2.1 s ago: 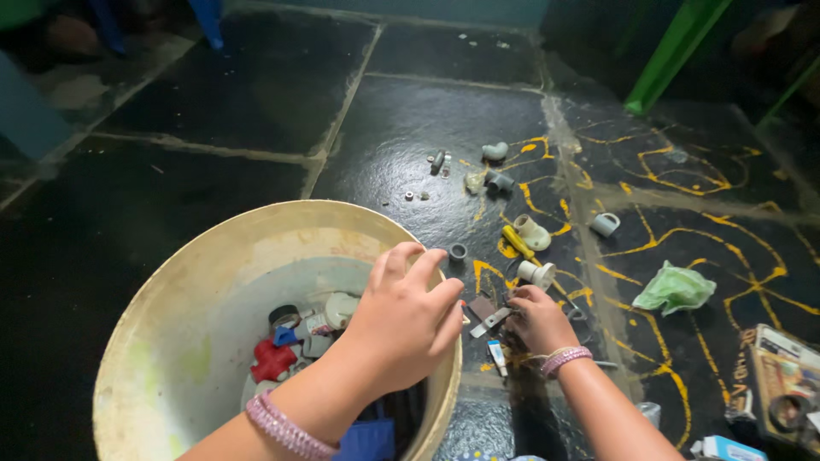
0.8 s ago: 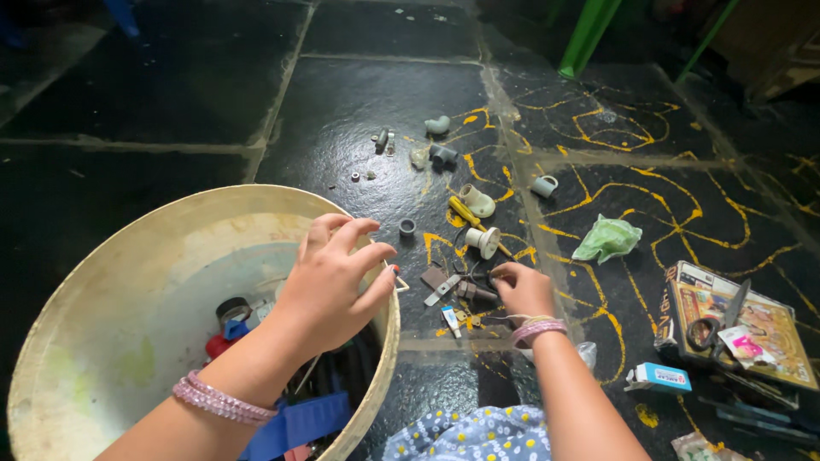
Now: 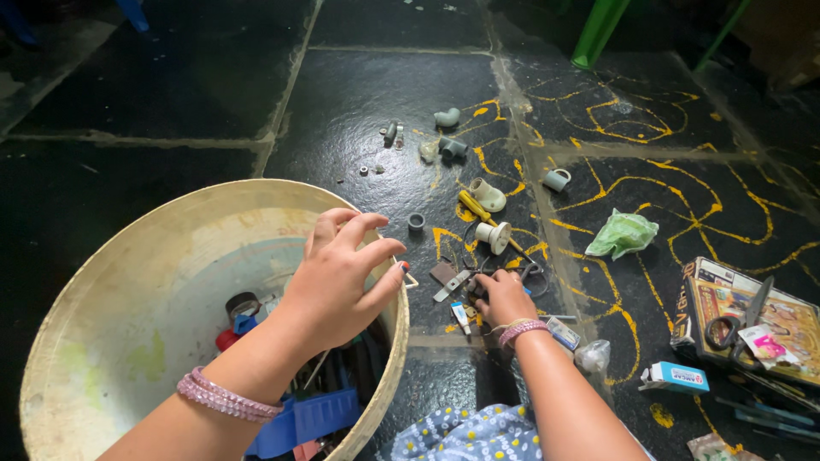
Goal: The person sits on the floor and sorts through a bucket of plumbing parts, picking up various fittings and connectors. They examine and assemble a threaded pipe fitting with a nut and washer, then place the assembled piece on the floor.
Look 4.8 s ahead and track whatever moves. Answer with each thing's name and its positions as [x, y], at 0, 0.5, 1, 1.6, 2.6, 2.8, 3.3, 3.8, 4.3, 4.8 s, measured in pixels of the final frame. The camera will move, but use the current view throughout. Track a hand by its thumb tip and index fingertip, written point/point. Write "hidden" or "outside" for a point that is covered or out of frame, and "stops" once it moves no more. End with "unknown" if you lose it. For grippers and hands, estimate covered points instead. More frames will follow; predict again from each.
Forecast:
cream plastic bucket: [215, 338] [215, 340] [214, 347] [237, 325] stops
threaded metal fitting with nut: [475, 289] [476, 298] [483, 274] [509, 254] [510, 234] [510, 242] [526, 247] [514, 258] [510, 250] [506, 251]
left hand: [399, 273]/[398, 252] [400, 275]/[399, 253] [400, 277]/[399, 256] [467, 263]/[461, 235] [484, 245]/[502, 223] [488, 254]/[519, 231] [519, 245]/[506, 248] [509, 245]/[508, 246] [505, 244]/[502, 247] [498, 244]/[496, 244]
right hand: [479, 306]/[478, 280] [487, 310]/[480, 288] [482, 283]/[481, 263] [490, 268]/[507, 246] [518, 253]/[523, 223] [519, 250]/[504, 241] [517, 262]/[519, 236] [529, 248]/[511, 244] [516, 262]/[515, 238] [511, 268]/[512, 241]

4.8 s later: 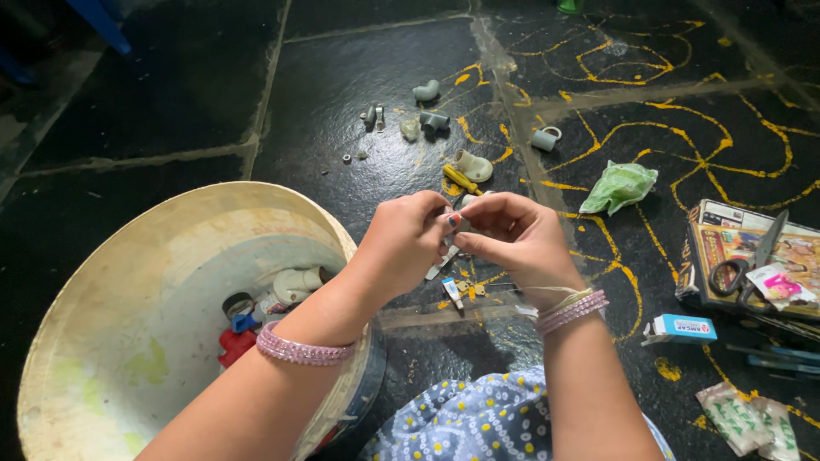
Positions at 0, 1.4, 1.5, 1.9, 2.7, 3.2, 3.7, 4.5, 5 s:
left hand: [450, 216]/[451, 215] [444, 209]/[450, 201] [443, 211]/[449, 204] [445, 213]/[449, 216] [445, 207]/[452, 211] [439, 197]/[450, 207] stops
right hand: [463, 239]/[465, 211] [454, 225]/[450, 204] [453, 228]/[450, 204] [447, 240]/[454, 211] [448, 237]/[452, 208] [457, 217]/[457, 195] [449, 225]/[452, 202] [452, 224]/[446, 208] [486, 237]/[486, 213]

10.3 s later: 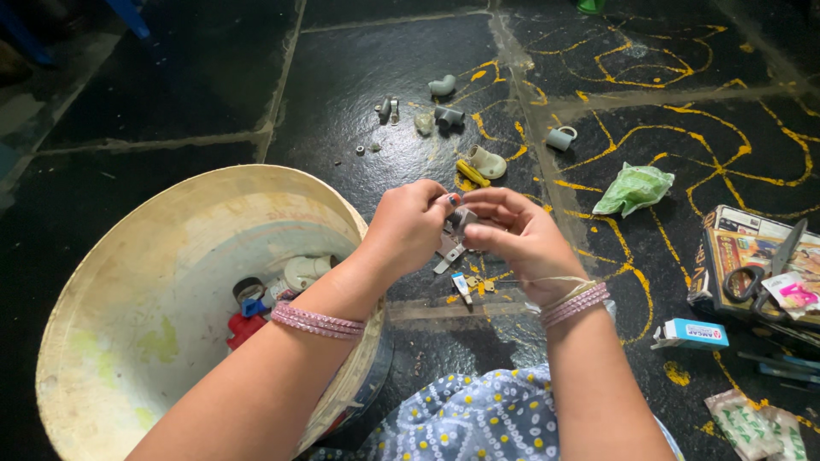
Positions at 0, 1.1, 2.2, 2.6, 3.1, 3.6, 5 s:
right hand: [475, 225]/[466, 197] [475, 230]/[470, 199] [480, 217]/[468, 203] [482, 220]/[469, 201] [480, 215]/[460, 207] [488, 214]/[473, 199] [482, 223]/[469, 201]

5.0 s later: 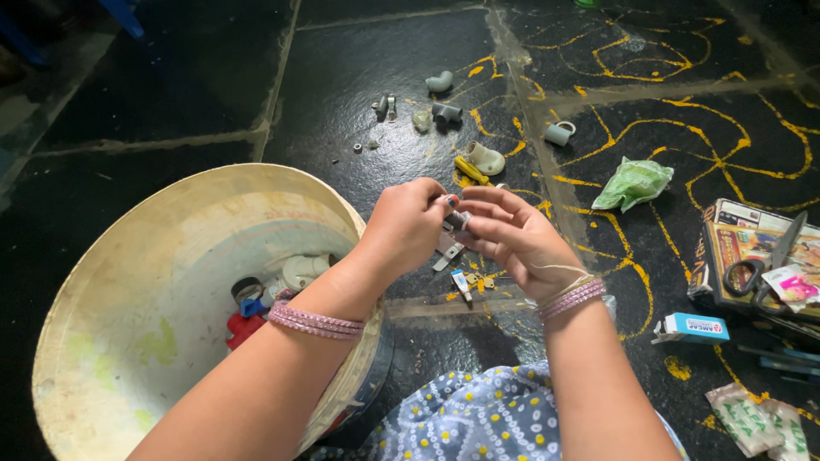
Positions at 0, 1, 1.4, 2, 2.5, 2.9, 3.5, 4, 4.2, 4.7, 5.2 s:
threaded metal fitting with nut: [457, 222] [459, 221] [459, 222] [458, 217] [465, 213] [473, 204] [464, 202] [460, 204] stops
right hand: [479, 220]/[465, 197] [475, 212]/[456, 208] [478, 207]/[455, 209] [474, 217]/[461, 209] [483, 209]/[468, 199] [481, 215]/[481, 189] [470, 230]/[476, 193] [476, 209]/[470, 189] [484, 200]/[469, 190] [477, 201]/[459, 198] [475, 208]/[465, 190]

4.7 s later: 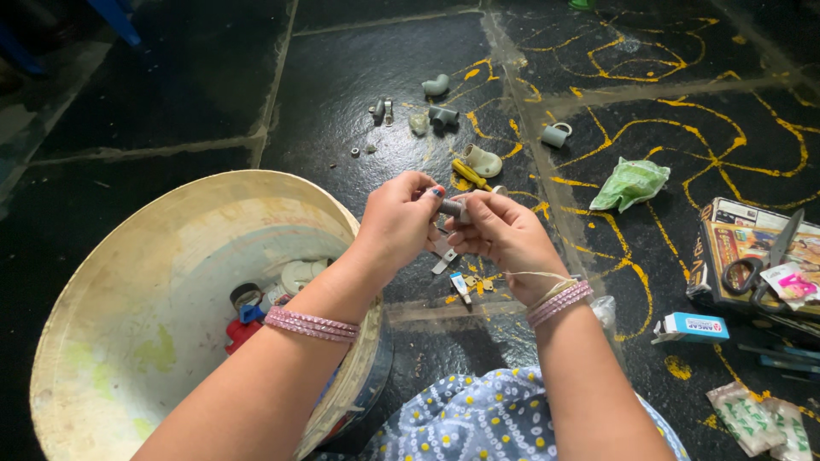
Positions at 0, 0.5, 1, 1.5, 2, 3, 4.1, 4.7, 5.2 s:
right hand: [472, 201]/[454, 199] [469, 209]/[459, 191] [476, 211]/[465, 188] [480, 211]/[465, 193] [479, 205]/[459, 202] [471, 218]/[461, 198] [474, 208]/[458, 202] [474, 221]/[466, 196] [475, 209]/[461, 205]

